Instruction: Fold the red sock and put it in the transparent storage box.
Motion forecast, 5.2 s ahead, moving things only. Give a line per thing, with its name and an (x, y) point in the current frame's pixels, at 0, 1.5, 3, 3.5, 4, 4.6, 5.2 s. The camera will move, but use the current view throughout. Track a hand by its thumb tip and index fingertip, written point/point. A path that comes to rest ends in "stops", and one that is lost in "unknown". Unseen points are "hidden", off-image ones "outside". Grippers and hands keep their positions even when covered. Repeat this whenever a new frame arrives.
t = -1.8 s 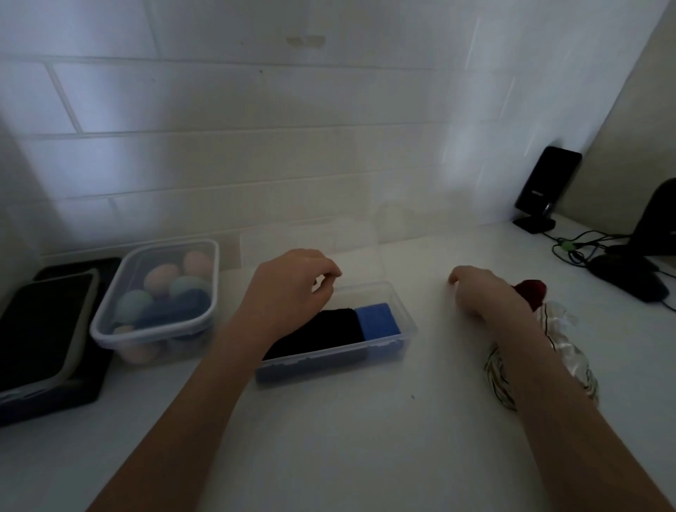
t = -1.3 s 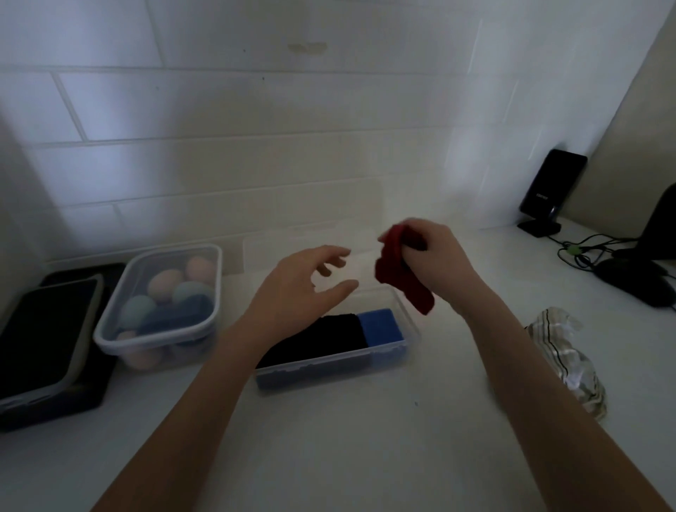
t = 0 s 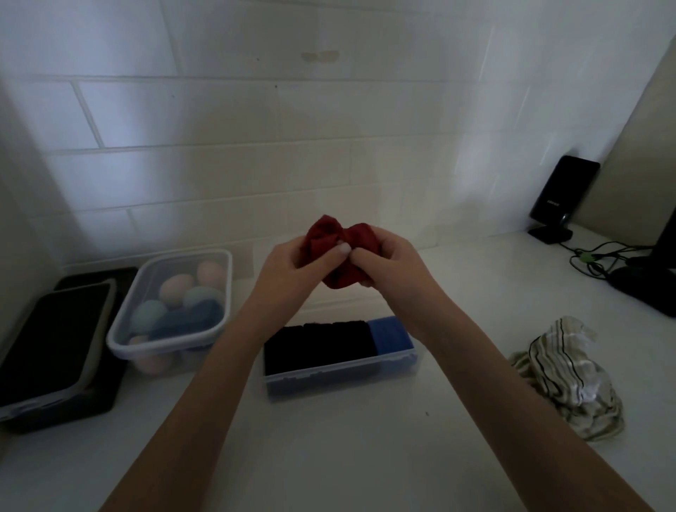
red sock: (340, 250) (337, 250) (302, 362) stops
striped sock: (570, 375) (570, 375) (570, 375) (570, 375) (570, 375) (570, 375) (554, 391)
left hand: (348, 245)/(347, 240) (311, 243)/(314, 211) (300, 349)/(288, 346) (288, 353)/(288, 347) (290, 356)/(293, 348) (366, 338)/(399, 321) (550, 374)/(508, 331)
right hand: (345, 252)/(334, 243) (348, 247)/(351, 231) (300, 359)/(303, 338) (315, 375)/(313, 349) (309, 366)/(300, 339) (426, 321)/(408, 307) (555, 353)/(541, 330)

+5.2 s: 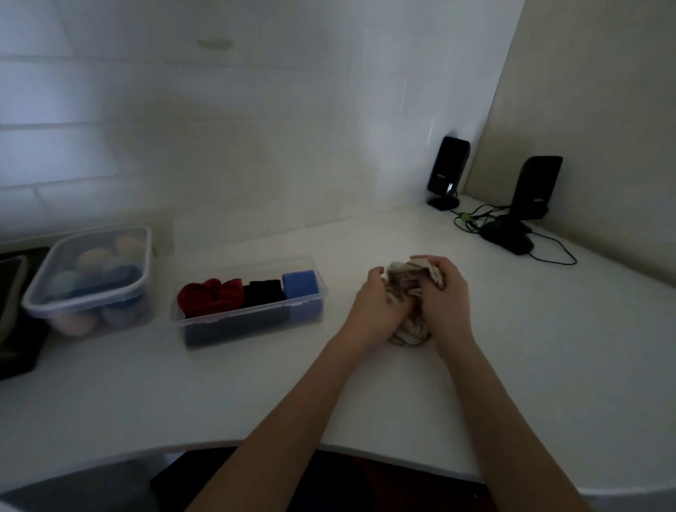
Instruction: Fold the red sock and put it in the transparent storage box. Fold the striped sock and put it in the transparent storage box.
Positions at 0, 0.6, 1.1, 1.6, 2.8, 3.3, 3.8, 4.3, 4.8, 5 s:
striped sock: (410, 299) (291, 241) (241, 203) (233, 214) (231, 235) (240, 226) (261, 264) (276, 277) (276, 287) (277, 290)
left hand: (415, 293)/(391, 269) (262, 209)/(263, 219) (217, 184)/(219, 163) (255, 212)/(235, 192) (253, 237)/(257, 194) (234, 235)/(224, 209) (256, 282)/(266, 248) (273, 295)/(288, 255) (271, 306)/(277, 274) (272, 316)/(279, 282)
right hand: (420, 278)/(410, 262) (347, 204)/(334, 201) (282, 204)/(275, 159) (258, 214)/(220, 188) (235, 226)/(236, 227) (254, 206)/(251, 201) (289, 253)/(274, 254) (296, 282)/(292, 258) (297, 282)/(281, 261) (297, 288)/(287, 275)

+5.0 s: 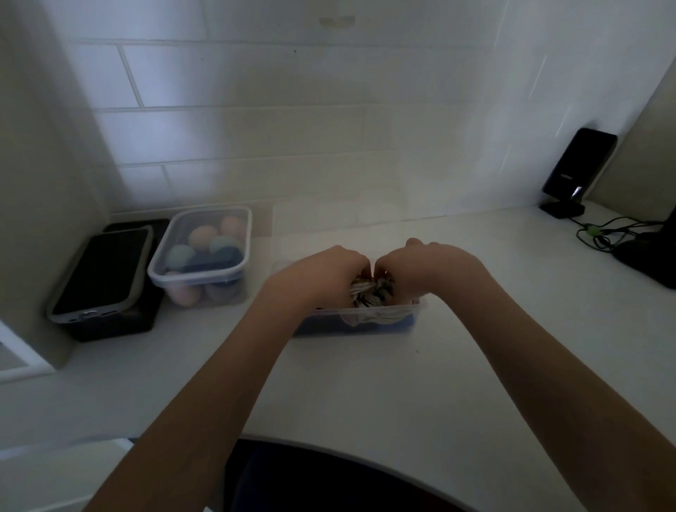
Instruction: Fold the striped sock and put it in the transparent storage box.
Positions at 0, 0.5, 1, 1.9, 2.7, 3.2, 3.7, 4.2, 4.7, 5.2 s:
striped sock: (372, 295) (375, 299) (381, 304) (379, 302) (383, 306) (378, 308) (373, 309) (368, 312) (362, 306) (362, 306)
transparent storage box with hinged lid: (352, 315) (352, 315) (352, 315) (352, 315) (352, 315) (352, 315) (352, 315) (352, 315) (352, 315) (344, 298)
left hand: (359, 318)/(368, 282) (358, 303)/(357, 284) (354, 329)/(352, 266) (354, 291)/(369, 253) (353, 322)/(360, 269) (353, 321)/(361, 270) (341, 274)/(343, 259) (350, 309)/(354, 278) (288, 241)/(305, 221) (261, 225)/(289, 234)
right hand: (388, 292)/(377, 275) (385, 288)/(381, 286) (405, 293)/(397, 283) (401, 299)/(388, 280) (403, 296)/(379, 278) (398, 308)/(380, 274) (400, 299)/(374, 267) (374, 302)/(358, 281) (402, 223)/(401, 210) (427, 226)/(394, 230)

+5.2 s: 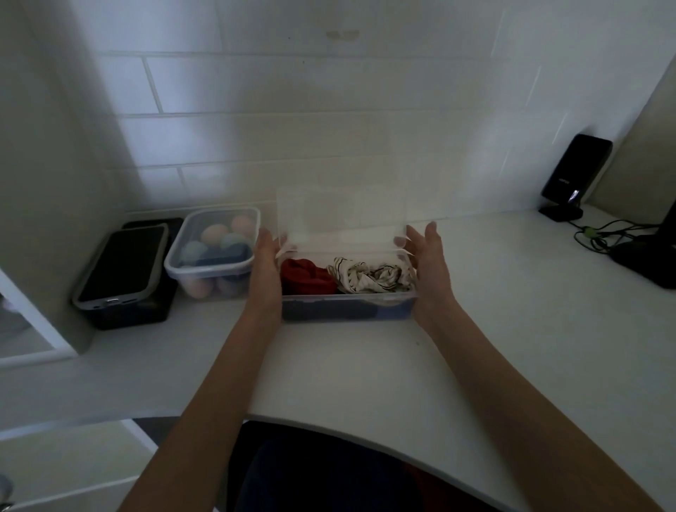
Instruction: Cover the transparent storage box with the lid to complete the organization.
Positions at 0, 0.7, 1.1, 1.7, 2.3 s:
transparent storage box with hinged lid: (348, 292) (349, 291) (347, 291) (343, 284) (318, 250)
left hand: (271, 222)/(296, 232) (309, 278)/(309, 258) (300, 272)/(313, 264) (320, 291)/(312, 262) (337, 278)/(298, 258)
right hand: (427, 225)/(395, 229) (386, 271)/(387, 242) (386, 269)/(388, 246) (368, 296)/(363, 255) (347, 260)/(334, 237)

